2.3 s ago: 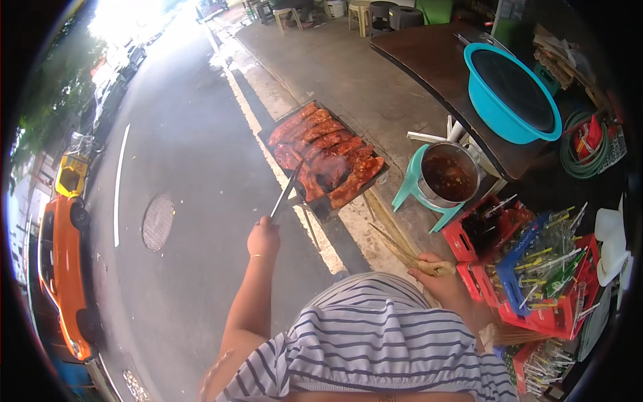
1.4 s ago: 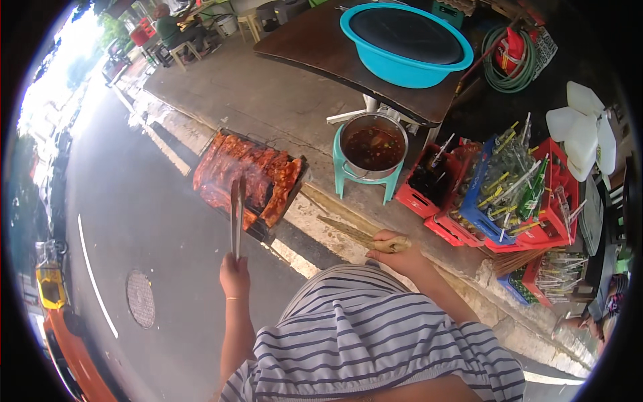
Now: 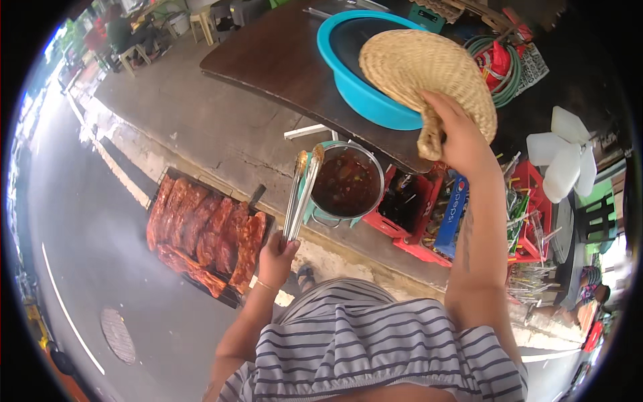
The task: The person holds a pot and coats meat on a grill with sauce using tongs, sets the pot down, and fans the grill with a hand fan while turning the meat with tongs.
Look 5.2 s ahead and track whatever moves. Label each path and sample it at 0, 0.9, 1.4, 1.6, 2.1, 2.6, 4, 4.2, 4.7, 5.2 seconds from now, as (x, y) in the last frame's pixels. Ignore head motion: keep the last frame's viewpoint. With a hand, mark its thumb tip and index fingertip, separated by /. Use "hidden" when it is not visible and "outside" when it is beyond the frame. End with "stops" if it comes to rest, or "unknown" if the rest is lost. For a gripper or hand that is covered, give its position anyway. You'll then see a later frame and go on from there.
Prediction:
metal tongs with red handle: (300, 196) (319, 239) (308, 263) (313, 265) (290, 304) (322, 295) (204, 311) (203, 310) (214, 309) (282, 311)
woven straw hand fan: (430, 80) (434, 93) stops
steel sauce pot: (345, 182) (337, 190) (332, 239) (321, 250) (315, 243) (319, 241) (317, 270) (321, 273) (325, 266) (299, 270)
left hand: (295, 244)/(288, 238) (331, 280)/(314, 275) (318, 291)/(307, 295) (314, 296)/(303, 297) (297, 341)/(286, 341) (316, 326)/(315, 329) (218, 342)/(214, 341) (217, 338)/(213, 339) (226, 347)/(219, 341) (269, 334)/(267, 335)
right hand: (441, 135)/(431, 98) (368, 171)/(371, 165) (375, 223)/(386, 215) (371, 233)/(383, 226) (379, 233)/(395, 227) (376, 229)/(389, 225) (379, 278)/(393, 272) (386, 280)/(400, 275) (377, 272)/(392, 270) (353, 271)/(362, 273)

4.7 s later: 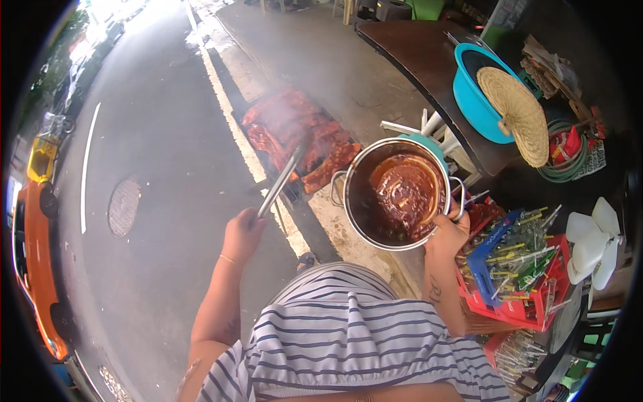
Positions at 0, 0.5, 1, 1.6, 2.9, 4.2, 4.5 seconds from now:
metal tongs with red handle: (280, 183) (338, 218) (289, 164) (283, 159) (341, 193) (313, 150) (316, 152)
steel sauce pot: (397, 194) (376, 186) (372, 176) (396, 192) (397, 187) (402, 203) (407, 205)
left hand: (263, 223)/(259, 217) (313, 232)/(307, 236) (275, 192)/(280, 196) (271, 184)/(264, 184) (312, 208)/(305, 203) (299, 171)/(294, 172) (303, 172)/(296, 171)
right hand: (435, 216)/(449, 218) (419, 204)/(428, 204) (415, 196)/(428, 194) (432, 215)/(445, 214) (434, 207)/(441, 205) (435, 227)/(447, 228) (438, 230)/(449, 230)

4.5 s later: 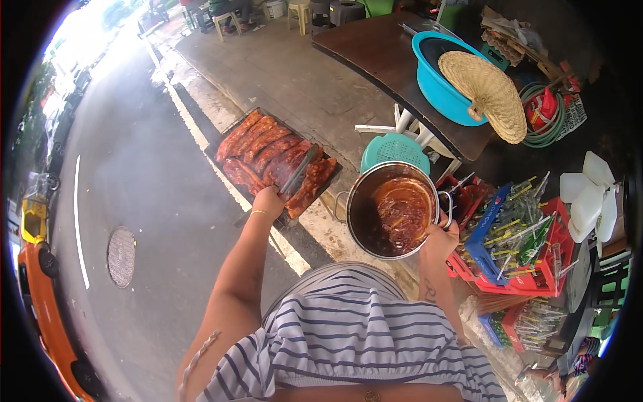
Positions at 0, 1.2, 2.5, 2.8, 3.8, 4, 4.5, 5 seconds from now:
metal tongs with red handle: (294, 175) (276, 219) (309, 183) (310, 182) (308, 215) (258, 181) (242, 185) (267, 160)
steel sauce pot: (393, 210) (378, 197) (393, 213) (393, 212) (363, 193) (349, 189) (373, 202) (385, 205)
left hand: (285, 198)/(278, 198) (274, 249)/(268, 251) (292, 207)/(287, 199) (294, 219)/(287, 211) (289, 243)/(293, 250) (254, 208)/(261, 214) (240, 208)/(240, 215) (263, 179)/(258, 181)
right hand: (428, 228)/(440, 226) (419, 209)/(431, 206) (432, 224)/(439, 227) (429, 230)/(439, 228) (406, 205)/(418, 202) (396, 203)/(408, 197) (414, 220)/(425, 216) (424, 224)/(437, 222)

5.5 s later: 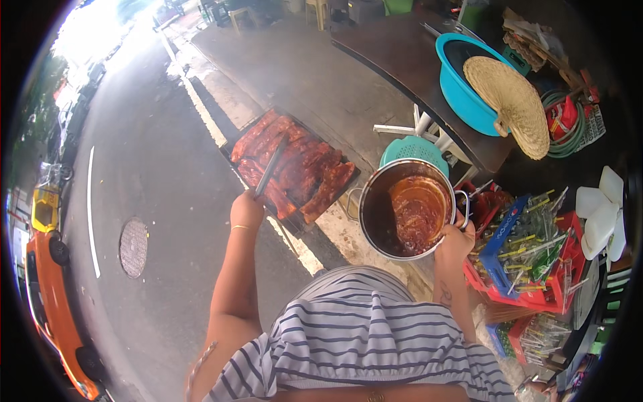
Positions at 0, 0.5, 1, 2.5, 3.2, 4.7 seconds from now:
metal tongs with red handle: (269, 171) (346, 219) (320, 204) (271, 145) (231, 170) (229, 162)
steel sauce pot: (407, 209) (396, 193) (375, 185) (410, 230) (373, 208) (338, 185)
left hand: (261, 201)/(256, 199) (328, 242)/(319, 240) (300, 234)/(305, 240) (259, 165)/(254, 165) (224, 190)/(217, 192) (223, 182)/(227, 191)
right hand: (444, 228)/(455, 226) (429, 211)/(435, 204) (417, 205)/(429, 201) (440, 269)/(452, 271) (416, 239)/(428, 241) (384, 211)/(398, 209)

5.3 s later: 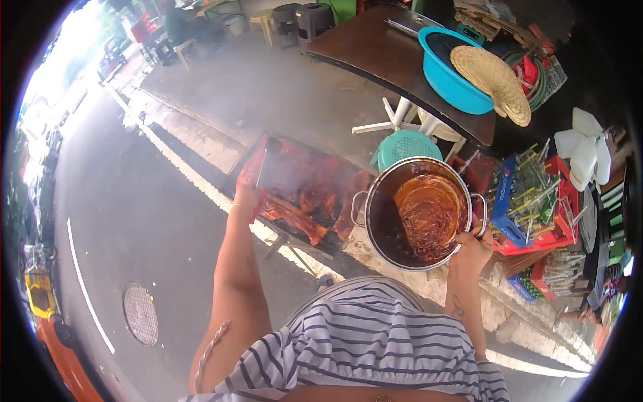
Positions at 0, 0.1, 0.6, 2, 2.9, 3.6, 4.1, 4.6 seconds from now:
metal tongs with red handle: (261, 168) (262, 163) (256, 170) (328, 232) (234, 204) (244, 173) (231, 219) (232, 222)
steel sauce pot: (418, 213) (438, 217) (475, 223) (416, 224) (357, 206) (360, 193) (414, 214) (432, 200)
left hand: (262, 192)/(264, 196) (263, 182)/(263, 188) (259, 192)/(251, 196) (316, 260)/(321, 263) (236, 227)/(240, 232) (242, 189)/(236, 192) (233, 251)/(227, 254) (240, 249)/(234, 252)
right hand: (461, 237)/(472, 236) (466, 243)/(478, 241) (471, 240)/(482, 238) (432, 203)/(443, 196) (438, 227)/(451, 222) (444, 228)/(457, 224) (448, 219)/(458, 216) (460, 219)/(471, 213)

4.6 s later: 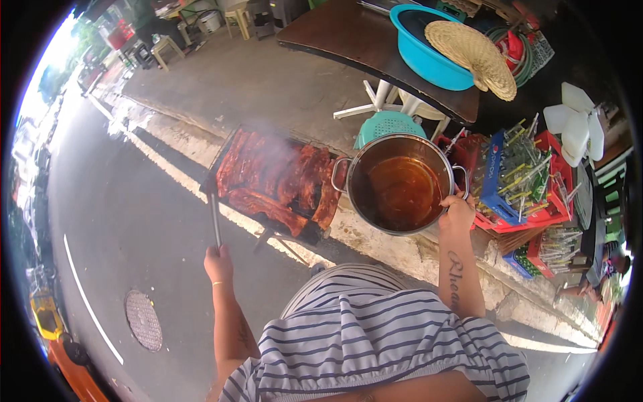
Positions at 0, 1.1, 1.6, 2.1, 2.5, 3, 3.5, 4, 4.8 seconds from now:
metal tongs with red handle: (215, 219) (286, 223) (285, 218) (262, 218) (250, 219) (258, 245) (248, 269) (263, 249) (294, 235)
woven straw hand fan: (473, 56) (473, 56) (473, 56) (473, 56) (476, 56) (431, 58) (347, 189) (339, 214) (400, 188)
steel sauce pot: (400, 184) (413, 127) (401, 141) stops
left hand: (225, 246)/(220, 249) (306, 260)/(294, 260) (293, 249)/(288, 250) (270, 254)/(265, 255) (274, 252)/(265, 254) (284, 273)/(278, 276) (275, 290)/(268, 291) (286, 277)/(281, 281) (286, 272)/(273, 263)
right hand: (445, 200)/(457, 193) (420, 155)/(427, 154) (427, 177)/(429, 180) (445, 174)/(448, 173) (477, 98)/(483, 64) (445, 120)/(455, 100) (373, 183)/(371, 168) (384, 197)/(382, 177) (423, 202)/(426, 189)

